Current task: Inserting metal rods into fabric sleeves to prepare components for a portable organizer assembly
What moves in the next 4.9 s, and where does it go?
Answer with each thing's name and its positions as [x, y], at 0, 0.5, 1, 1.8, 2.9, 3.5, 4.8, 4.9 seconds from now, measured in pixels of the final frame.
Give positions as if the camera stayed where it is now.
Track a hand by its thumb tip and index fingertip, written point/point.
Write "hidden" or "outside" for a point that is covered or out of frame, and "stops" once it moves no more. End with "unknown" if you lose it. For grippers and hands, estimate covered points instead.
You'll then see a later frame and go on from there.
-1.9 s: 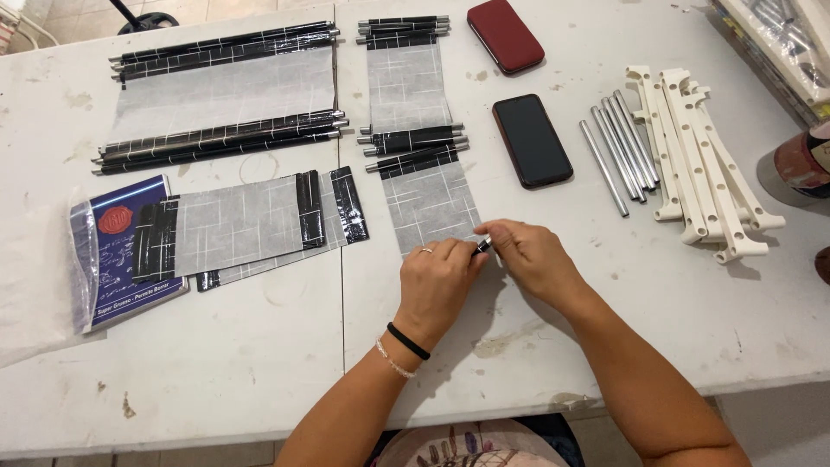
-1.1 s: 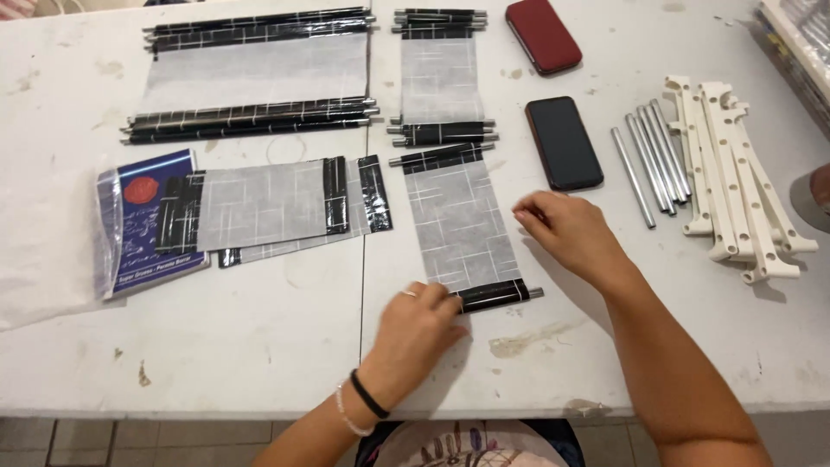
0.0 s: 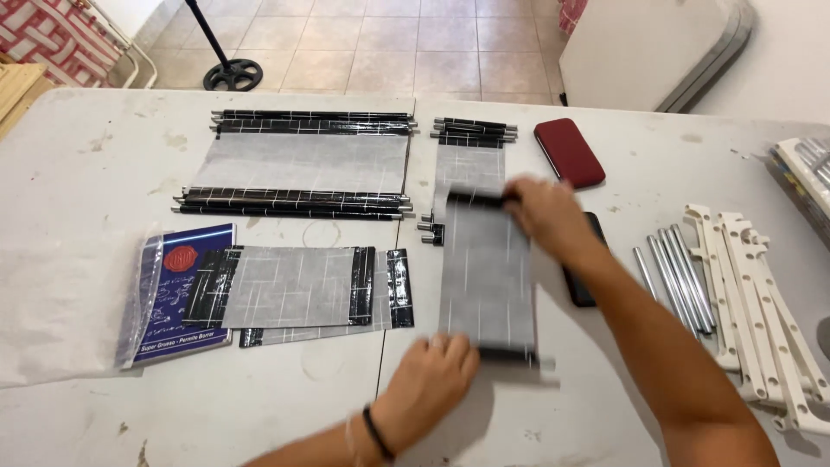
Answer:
short gray fabric panel with rods: [489, 276] [475, 184] stops
gray fabric panel with black sleeves: [292, 285] [292, 285] [292, 285] [313, 319] [448, 418] [454, 414] [466, 427] [466, 426]
silver metal rod: [647, 279] [647, 279] [647, 279] [647, 279] [674, 294] [576, 361] [578, 372] [576, 371]
left hand: [464, 363]/[465, 361] [457, 232]/[458, 231] [489, 378]/[491, 401] outside [540, 390]/[536, 370] [531, 374]/[534, 360] [562, 412]/[523, 384] [562, 411]/[523, 388]
right hand: [507, 206]/[509, 193] [491, 122]/[492, 117] [353, 257]/[370, 234] [383, 295]/[384, 281] [673, 315]/[683, 315] [555, 376]/[545, 376] [548, 387]/[549, 390] [547, 387]/[549, 392]

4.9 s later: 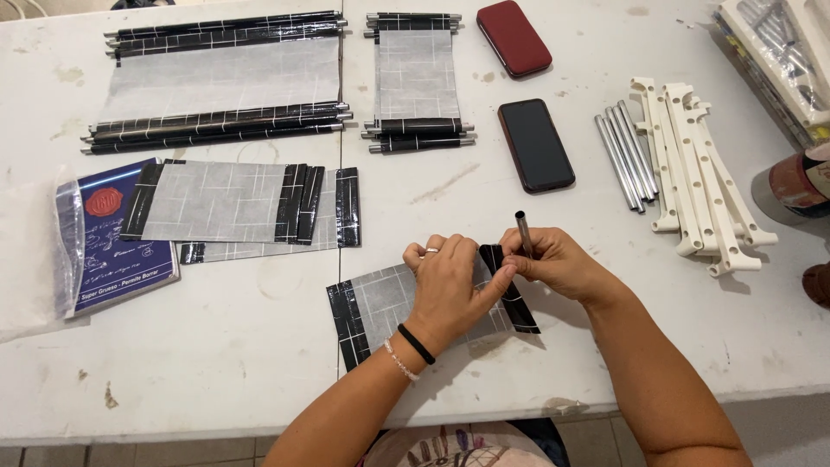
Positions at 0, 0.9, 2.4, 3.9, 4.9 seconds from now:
gray fabric panel with black sleeves: [425, 306] [411, 311] [413, 318] [407, 300] [416, 297]
silver metal rod: [525, 239] [533, 238] [616, 251] [623, 241] [605, 243]
left hand: [512, 273]/[476, 262] [512, 278]/[488, 272] [521, 285]/[498, 290] [528, 291]/[507, 289] [533, 307]/[510, 297]
right hand: [500, 259]/[502, 264] [504, 263]/[504, 259] [610, 273]/[581, 262] [640, 251]/[588, 252] [619, 250]/[570, 262]

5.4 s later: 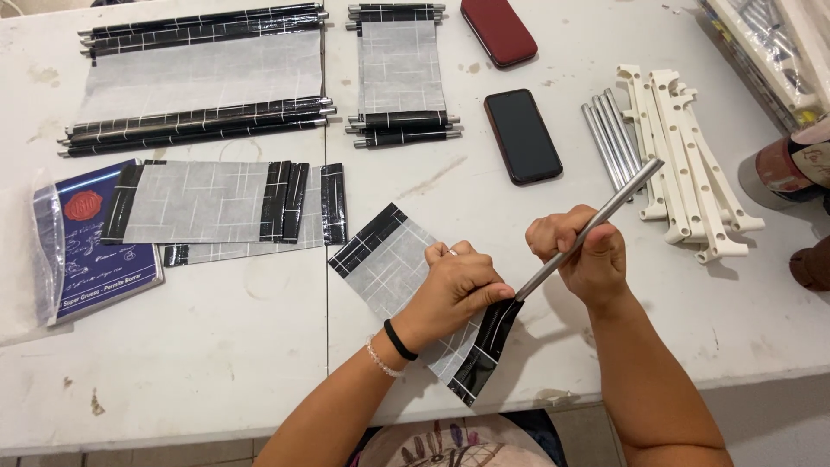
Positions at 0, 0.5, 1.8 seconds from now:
gray fabric panel with black sleeves: [418, 298] [373, 249] [373, 301]
silver metal rod: [590, 230] [565, 209] [634, 243]
left hand: [513, 291]/[501, 299] [506, 277]/[452, 261] [487, 263]/[462, 278]
right hand: [613, 228]/[565, 249] [567, 216]/[538, 226] [659, 243]/[588, 237]

